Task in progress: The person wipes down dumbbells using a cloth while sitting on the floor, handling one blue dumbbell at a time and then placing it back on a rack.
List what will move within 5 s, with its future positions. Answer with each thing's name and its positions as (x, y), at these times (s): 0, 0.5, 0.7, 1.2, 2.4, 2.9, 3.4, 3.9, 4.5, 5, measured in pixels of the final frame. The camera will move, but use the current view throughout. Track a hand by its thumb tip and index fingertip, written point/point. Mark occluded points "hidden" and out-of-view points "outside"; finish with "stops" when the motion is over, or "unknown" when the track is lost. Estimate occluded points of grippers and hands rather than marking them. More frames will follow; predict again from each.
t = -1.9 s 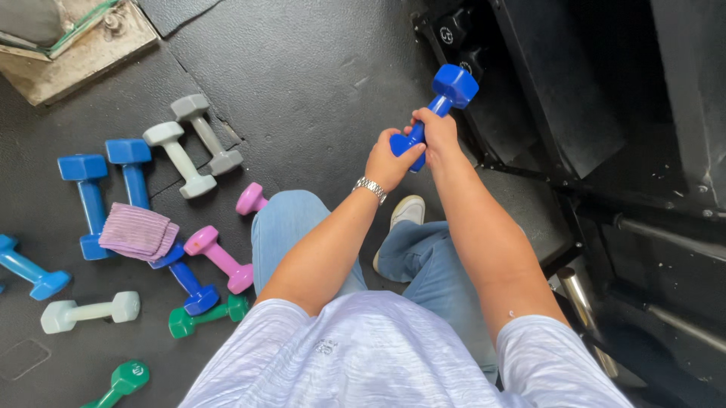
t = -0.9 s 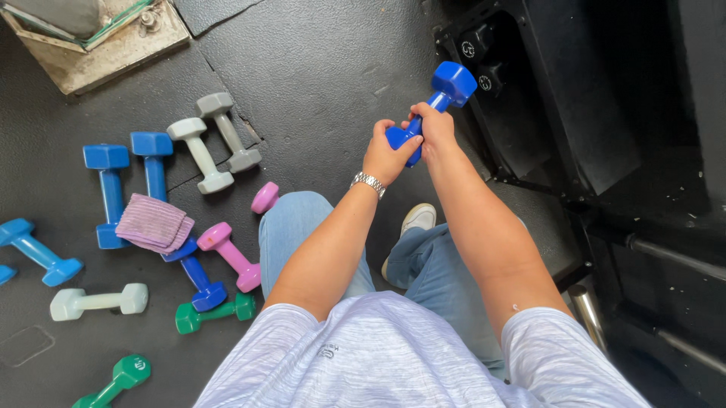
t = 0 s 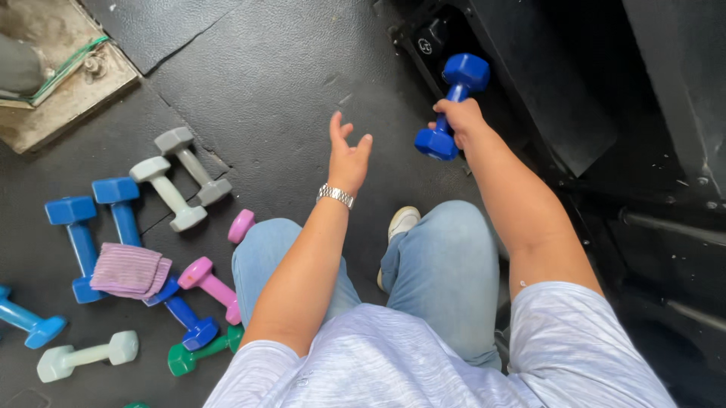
dark blue dumbbell: (453, 105) (475, 121) (476, 112) (480, 111) (479, 104) (476, 96) (476, 98) stops
left hand: (372, 142)/(338, 115) (388, 160)/(379, 149) (386, 161)/(376, 150) (374, 161)/(373, 155) (368, 170)/(362, 166) (373, 168)/(368, 163) (364, 177)/(362, 165) (371, 184)/(367, 175) (357, 281)/(345, 262) (297, 370)/(261, 329)
right hand: (434, 111)/(448, 110) (459, 114)/(476, 119) (461, 99)/(479, 104) (474, 94)/(481, 99) (454, 115)/(484, 90) (455, 107)/(483, 86) (455, 107)/(485, 84) (404, 165)/(405, 145) (347, 253)/(350, 230) (293, 357)/(298, 330)

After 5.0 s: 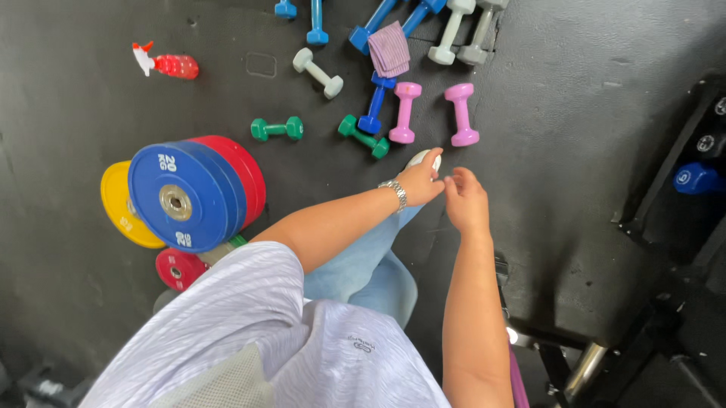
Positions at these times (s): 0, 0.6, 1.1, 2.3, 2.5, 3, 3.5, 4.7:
purple cloth: (389, 50) (389, 50) (389, 50) (367, 94) (328, 164) (394, 190) (422, 183) (420, 178)
left hand: (446, 191)/(443, 156) (365, 134)/(375, 88) (308, 80)/(319, 47) (292, 66)/(315, 48) (288, 82)/(310, 65) (334, 90)/(339, 76) (379, 118)/(388, 119) (371, 106)/(391, 104)
right hand: (448, 184)/(456, 178) (399, 208)/(414, 205) (373, 122)/(381, 129) (370, 118)/(386, 87) (324, 204)/(353, 144) (378, 200)/(399, 186) (404, 191)/(425, 197) (413, 184)/(428, 188)

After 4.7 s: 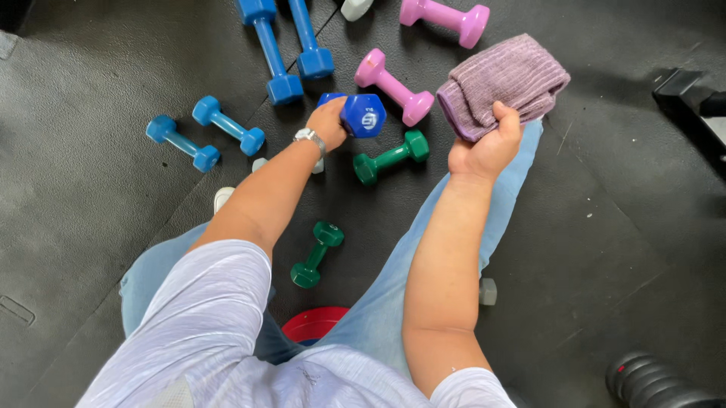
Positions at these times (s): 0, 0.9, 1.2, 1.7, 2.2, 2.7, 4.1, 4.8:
dark blue dumbbell: (349, 113) (353, 123) (353, 123) (355, 128) (211, 190) outside outside outside
purple cloth: (503, 86) (446, 78) (434, 83) (439, 86) (518, 237) outside outside outside
left hand: (351, 130)/(364, 103) (297, 105)/(283, 74) (366, 125)/(368, 103) (367, 143)/(368, 135) (261, 142)/(258, 126) outside (121, 250)/(104, 247) (142, 249)/(126, 239)
right hand: (503, 105)/(519, 90) (451, 106)/(477, 84) (436, 109)/(465, 84) (440, 110)/(470, 84) (552, 221)/(523, 176) outside (83, 363)/(46, 360) (73, 387)/(7, 400)

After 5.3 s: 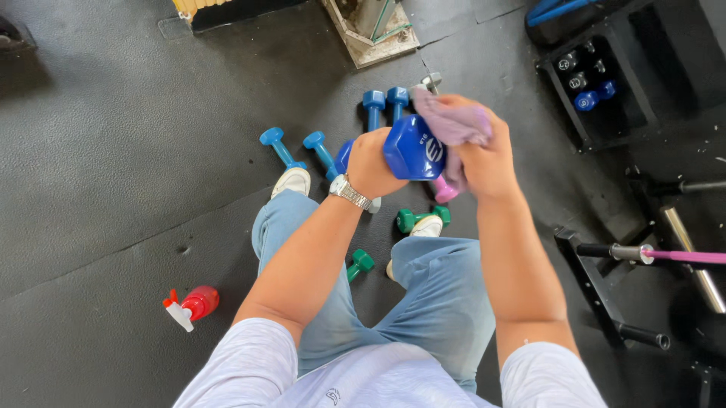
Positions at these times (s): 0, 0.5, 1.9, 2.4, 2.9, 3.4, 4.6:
dark blue dumbbell: (386, 153) (391, 153) (376, 156) (394, 171) (392, 174) (395, 175) (387, 171)
purple cloth: (454, 127) (419, 170) (406, 164) (446, 147) (438, 151) (453, 145) (481, 195)
left hand: (414, 165)/(400, 159) (424, 159)/(411, 153) (421, 169)/(401, 171) (430, 184)/(419, 169) (424, 180)/(414, 175) (417, 179)/(414, 167) (417, 187)/(406, 159)
right hand: (439, 136)/(434, 118) (427, 177)/(415, 166) (417, 186)/(406, 163) (440, 162)/(429, 135) (427, 179)/(425, 135) (452, 161)/(446, 144) (489, 212)/(497, 183)

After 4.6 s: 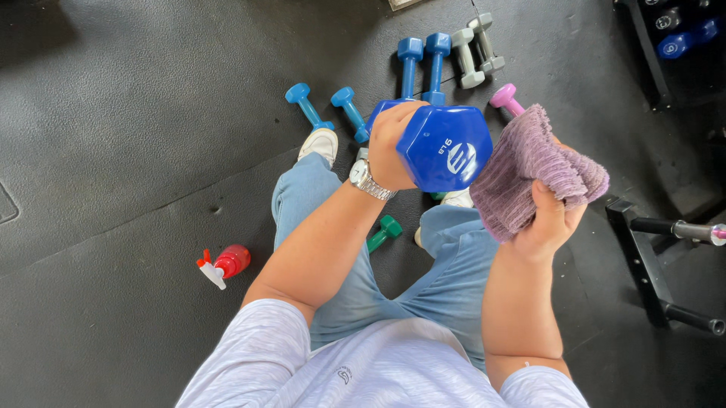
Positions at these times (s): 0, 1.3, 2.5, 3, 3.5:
purple cloth: (532, 172) (512, 139) (431, 163) (461, 152) (490, 110)
left hand: (455, 159)/(444, 126) (459, 154)/(452, 139) (451, 150)/(430, 148) (445, 147)/(420, 146) (438, 142)/(416, 146)
right hand: (540, 193)/(553, 158) (500, 158)/(493, 138) (422, 188)/(414, 169) (439, 176)/(474, 142) (466, 139)/(485, 101)

